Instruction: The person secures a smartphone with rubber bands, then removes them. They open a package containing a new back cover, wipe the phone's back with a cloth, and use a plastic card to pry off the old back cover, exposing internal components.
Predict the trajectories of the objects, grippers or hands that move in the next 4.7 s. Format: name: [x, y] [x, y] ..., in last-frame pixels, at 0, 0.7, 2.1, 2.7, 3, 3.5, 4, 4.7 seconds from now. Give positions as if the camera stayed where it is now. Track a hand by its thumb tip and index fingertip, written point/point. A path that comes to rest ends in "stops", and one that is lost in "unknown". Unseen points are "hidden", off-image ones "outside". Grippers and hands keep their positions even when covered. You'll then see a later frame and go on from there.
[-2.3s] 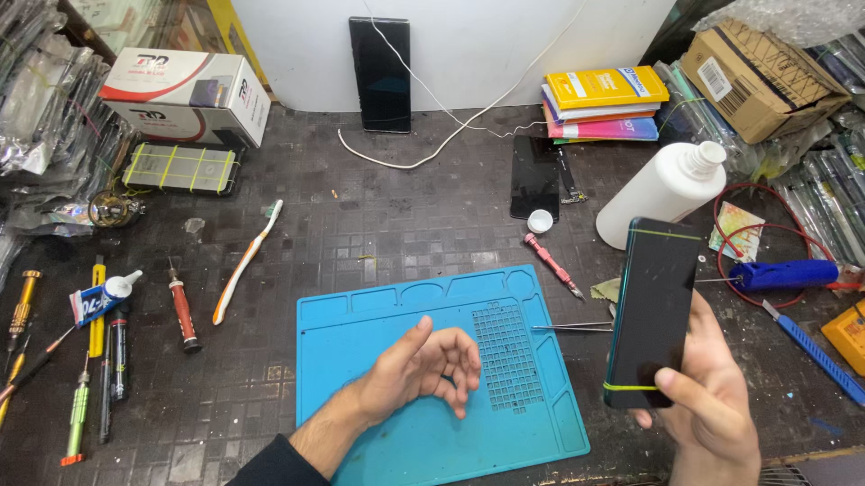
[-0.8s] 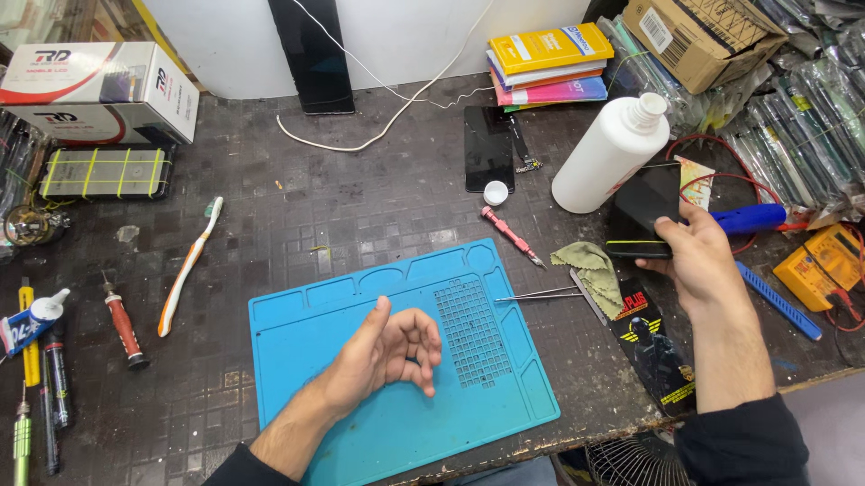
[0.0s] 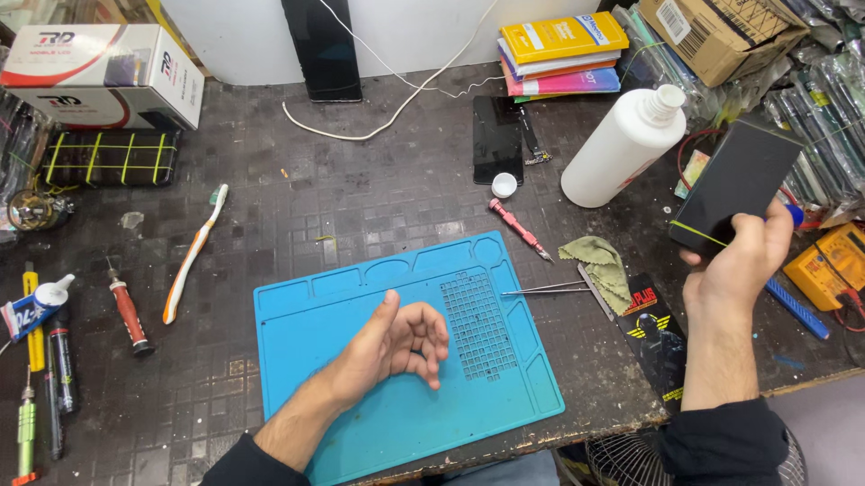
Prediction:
black smartphone with rubber bands: [735, 189] [663, 195] [647, 192] stops
dark blue electric glue remover tool: [793, 215] [793, 215] [765, 233] [775, 239] [701, 231] stops
right hand: [740, 216]/[751, 189] [680, 204]/[701, 187] [662, 211]/[692, 193] [678, 218]/[694, 212] [686, 223]/[708, 213] [484, 238]/[499, 194] [538, 56]/[547, 51] [549, 22]/[569, 38]

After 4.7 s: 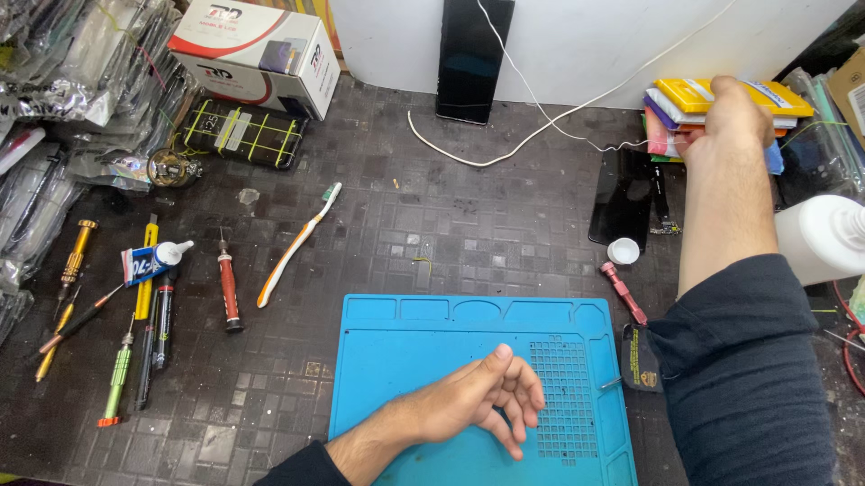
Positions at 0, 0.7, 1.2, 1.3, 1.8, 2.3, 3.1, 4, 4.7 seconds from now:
yellow Meetoo package: [733, 97] [736, 94] [680, 135] [666, 175] [532, 428] outside outside [447, 468] [449, 480]
light blue iQOO smartphone: hidden hidden hidden hidden [525, 442] outside outside hidden hidden
left hand: [500, 342]/[534, 405] [500, 341]/[534, 408] [508, 343]/[538, 405] [504, 346]/[535, 408] outside/[518, 369] outside/[565, 485] outside/[541, 462] [498, 391]/[525, 442] [500, 406]/[522, 470]
right hand: [720, 80]/[736, 99] [732, 87]/[745, 75] [680, 144]/[684, 106] [663, 179]/[660, 137] [531, 417]/[557, 401] [505, 470]/[489, 419] [516, 475]/[490, 421] [526, 412]/[517, 408] [530, 446]/[536, 439]

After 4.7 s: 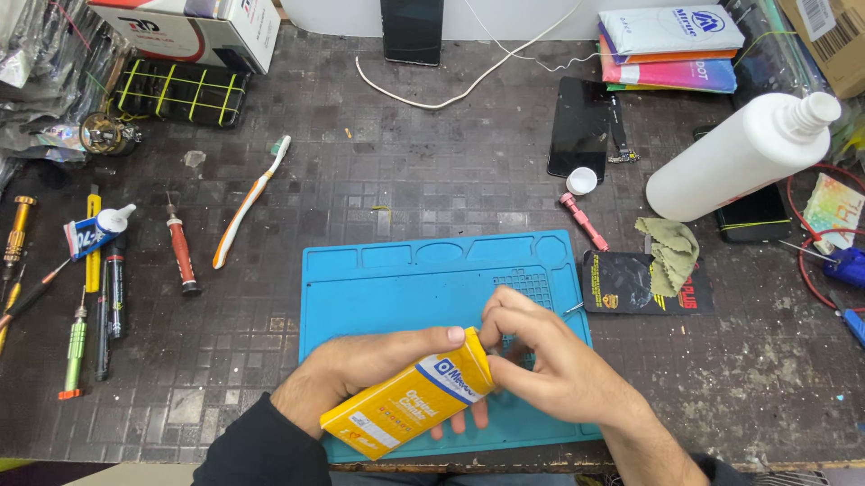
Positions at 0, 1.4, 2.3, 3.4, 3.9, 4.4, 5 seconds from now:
yellow Meetoo package: [409, 398] [402, 172] [313, 99] stops
light blue iQOO smartphone: hidden [500, 293] [461, 304] [454, 300] [467, 332] [467, 335] [470, 341]
left hand: [458, 326]/[487, 388] [319, 228]/[309, 175] [458, 351]/[485, 283] [425, 280]/[490, 275] [464, 317]/[502, 325] [465, 318]/[503, 328] [471, 323]/[504, 337]
right hand: [491, 363]/[496, 356] [564, 260]/[555, 264] [558, 264]/[525, 285] [485, 238]/[488, 211] [522, 252]/[515, 245] [530, 250]/[518, 250] [541, 256]/[522, 259]

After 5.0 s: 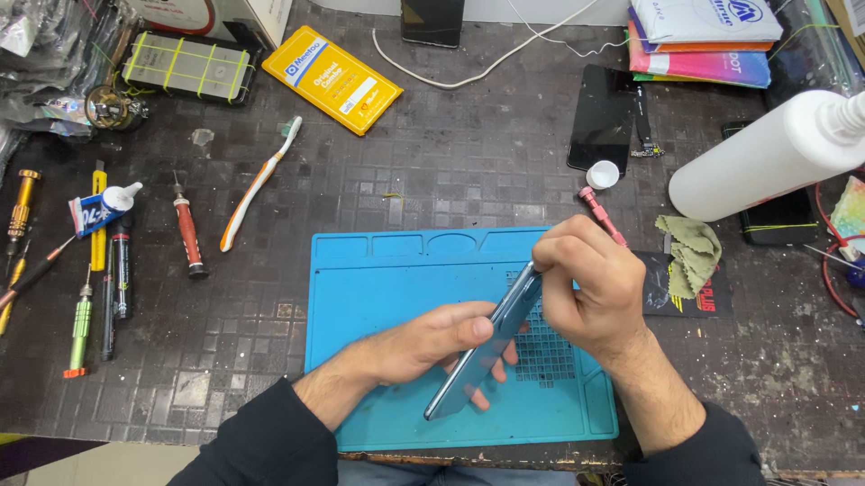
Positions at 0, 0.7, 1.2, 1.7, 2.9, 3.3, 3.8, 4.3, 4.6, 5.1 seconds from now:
light blue iQOO smartphone: [485, 340] [473, 329] [471, 331] [501, 348] [446, 325] [446, 325] [447, 327] [447, 327] [448, 330] [450, 336]
black printed plastic card: [676, 286] [676, 286] [639, 291] [722, 245] [548, 325] [559, 333] [558, 331] [552, 329] [555, 328] [554, 336]
left hand: [487, 322]/[519, 336] [456, 283]/[528, 324] [454, 364]/[514, 305] [442, 384]/[503, 327] [455, 267]/[469, 264] [459, 279]/[465, 261] [456, 282]/[462, 262] [456, 286]/[464, 264] [459, 290]/[469, 271] [421, 250]/[479, 281]
right hand: [564, 256]/[544, 258] [628, 323]/[645, 229] [637, 304]/[634, 288] [764, 199]/[768, 178] [540, 298]/[525, 263] [548, 310]/[523, 267] [554, 314]/[526, 261] [549, 312]/[526, 268] [553, 312]/[523, 260] [523, 298]/[522, 280]

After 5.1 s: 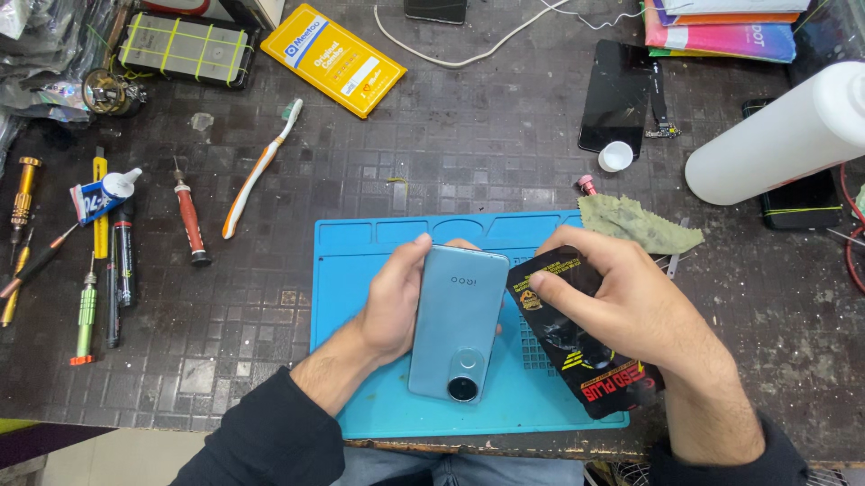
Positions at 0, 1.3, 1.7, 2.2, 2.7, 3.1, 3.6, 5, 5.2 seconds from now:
light blue iQOO smartphone: [458, 323] [449, 373] [446, 368] [443, 373] [443, 375] [444, 381] [442, 387] [448, 392] [472, 353]
black printed plastic card: [584, 331] [563, 340] [580, 348] [570, 343] [562, 344] [558, 349] [571, 361] [556, 365] [580, 335]
left hand: [427, 235]/[488, 266] [473, 285]/[510, 367] [466, 274]/[516, 322] [472, 292]/[512, 329] [474, 296]/[511, 371] [479, 305]/[509, 379] [476, 329]/[503, 341] [487, 325]/[522, 358] [470, 269]/[505, 298]
right hand: [534, 284]/[532, 265] [513, 299]/[512, 286] [524, 319]/[515, 297] [515, 313]/[510, 296] [506, 307]/[507, 297] [511, 312]/[514, 301] [521, 326]/[512, 304] [506, 354]/[504, 324] [536, 308]/[543, 292]

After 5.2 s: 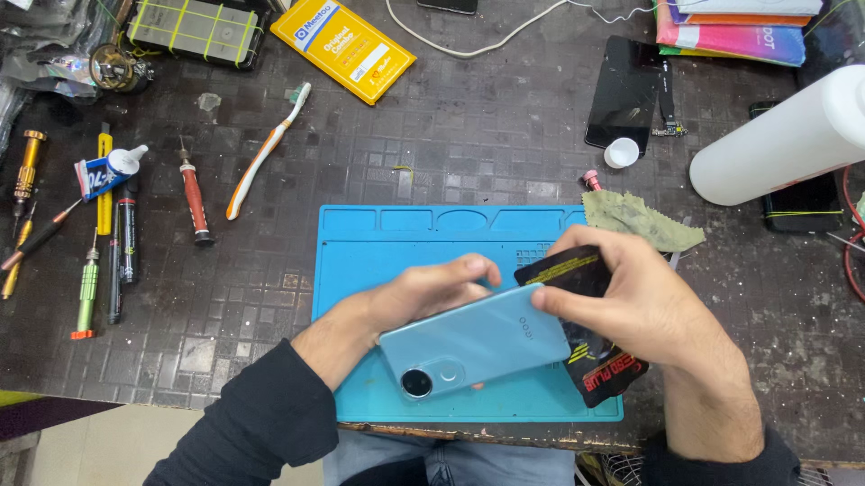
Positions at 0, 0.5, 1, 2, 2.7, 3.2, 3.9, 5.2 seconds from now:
light blue iQOO smartphone: [474, 342] [425, 236] [391, 236] [408, 247] [415, 255] [419, 260] [411, 254] [404, 251]
black printed plastic card: [582, 327] [525, 311] [515, 344] [522, 345] [529, 362] [527, 351] [476, 310] [505, 335]
left hand: [476, 257]/[509, 289] [435, 254]/[420, 170] [377, 209]/[395, 174] [358, 187]/[437, 202] [382, 187]/[461, 220] [396, 194]/[466, 227] [390, 196]/[451, 213] [369, 188]/[441, 206]
right hand: [540, 299]/[548, 284] [514, 248]/[521, 243] [480, 283]/[487, 294] [476, 286]/[478, 285] [478, 322]/[477, 318] [469, 321]/[479, 322] [474, 329]/[476, 295] [472, 325]/[483, 299]

